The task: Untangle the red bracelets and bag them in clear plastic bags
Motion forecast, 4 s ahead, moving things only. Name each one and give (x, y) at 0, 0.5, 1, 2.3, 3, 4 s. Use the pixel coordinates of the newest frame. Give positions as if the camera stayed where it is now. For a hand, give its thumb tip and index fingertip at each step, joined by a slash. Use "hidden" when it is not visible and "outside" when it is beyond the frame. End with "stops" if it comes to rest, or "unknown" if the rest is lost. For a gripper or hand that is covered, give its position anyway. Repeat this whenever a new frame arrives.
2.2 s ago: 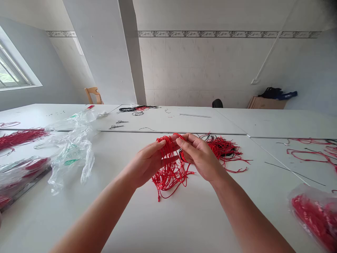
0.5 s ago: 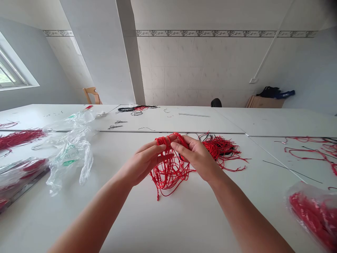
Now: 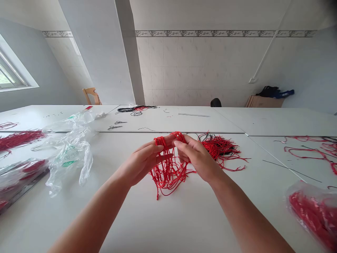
bundle of red cord bracelets: (168, 164) (169, 165) (169, 165) (167, 164) (168, 163) (186, 180)
left hand: (164, 144)/(177, 135) (164, 147)/(179, 138) (164, 148)/(178, 144) (163, 148)/(178, 144) (164, 147)/(167, 155) (178, 149)/(203, 171)
right hand: (174, 141)/(171, 146) (173, 145)/(167, 141) (167, 150)/(163, 145) (167, 150)/(160, 144) (165, 151)/(161, 144) (213, 133)/(207, 162)

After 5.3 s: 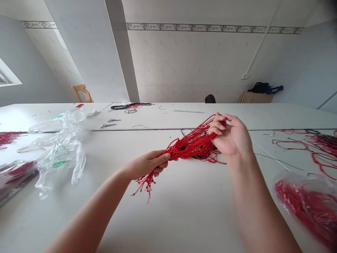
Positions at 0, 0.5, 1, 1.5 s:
bundle of red cord bracelets: (182, 149) (173, 159) (168, 162) (166, 153)
left hand: (173, 154)/(172, 166) (165, 167)/(153, 173) (159, 157)/(156, 169) (156, 139)/(157, 143)
right hand: (221, 115)/(224, 114) (166, 140)/(167, 133) (155, 163)/(157, 158) (160, 142)/(162, 140)

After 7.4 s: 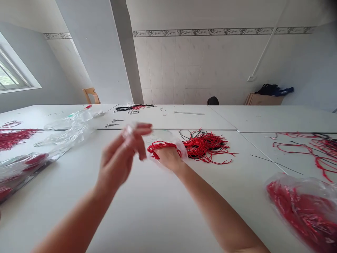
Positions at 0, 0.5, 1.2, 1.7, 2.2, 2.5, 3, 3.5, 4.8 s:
bundle of red cord bracelets: (162, 149) (166, 158) (164, 156) (146, 163) (135, 164) (137, 167) (134, 170) (137, 175) (144, 199)
clear plastic bag with green print: (161, 145) (160, 153) (160, 150) (143, 155) (133, 156) (134, 159) (129, 157) (134, 164) (141, 188)
left hand: (136, 139)/(152, 137) (133, 132)/(140, 134) (133, 133)/(141, 137) (109, 127)/(109, 130) (105, 126)/(108, 130) (103, 127)/(106, 130) (94, 123)/(97, 127) (105, 130)/(108, 133) (138, 147)/(135, 146)
right hand: (156, 156)/(158, 152) (160, 169)/(161, 167) (163, 164)/(161, 156) (176, 164)/(169, 157) unknown

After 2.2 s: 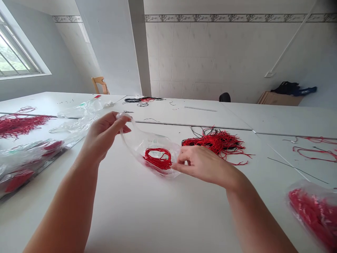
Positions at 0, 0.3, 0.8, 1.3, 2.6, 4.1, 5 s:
bundle of red cord bracelets: (158, 159) (160, 161) (162, 166) (163, 170) (178, 199) (168, 167) (157, 175)
clear plastic bag with green print: (155, 150) (156, 153) (155, 151) (159, 159) (174, 186) (166, 159) (156, 172)
left hand: (128, 116)/(130, 120) (127, 116)/(129, 120) (118, 111)/(121, 116) (132, 120)/(135, 123) (168, 141)/(162, 140) (156, 139)/(157, 140) (147, 138)/(145, 139)

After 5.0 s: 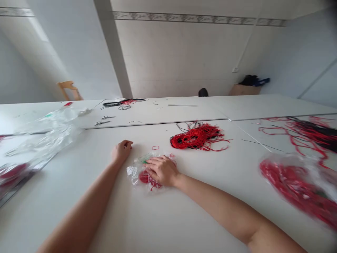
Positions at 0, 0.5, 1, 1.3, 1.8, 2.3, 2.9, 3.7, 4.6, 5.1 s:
bundle of red cord bracelets: (150, 177) (231, 170) (295, 179) (293, 177) (297, 182) (292, 177) stops
clear plastic bag with green print: (148, 174) (230, 158) (299, 175) (298, 172) (298, 175) (291, 166) stops
red cord bracelet with sliding knot: hidden hidden hidden hidden hidden hidden hidden (200, 114) (173, 137) (166, 127)
left hand: (133, 142)/(131, 144) (134, 142)/(134, 142) (135, 142)/(135, 142) (135, 143)/(135, 143) (132, 145)/(134, 146) (132, 145)/(134, 147) (133, 145)/(134, 147) (145, 142)/(146, 146) (160, 151)/(163, 151) (148, 134)/(150, 139)
right hand: (145, 171)/(141, 166) (246, 146)/(231, 151) (277, 166)/(289, 159) (277, 165)/(291, 159) (278, 166)/(285, 161) (208, 139)/(204, 137) (188, 135)/(188, 136) (201, 104)/(199, 111) (180, 121)/(181, 128) (184, 116)/(184, 122)

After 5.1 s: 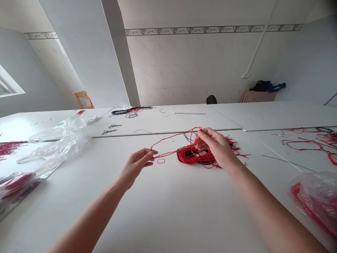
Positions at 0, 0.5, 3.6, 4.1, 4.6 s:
red cord bracelet with sliding knot: (175, 143) (164, 131) hidden hidden (104, 152)
left hand: (155, 151)/(157, 156) (134, 122)/(135, 130) unknown
right hand: (197, 131)/(197, 138) (192, 136)/(191, 141) (220, 164)/(225, 163) (227, 134)/(232, 135) (235, 121)/(238, 126)

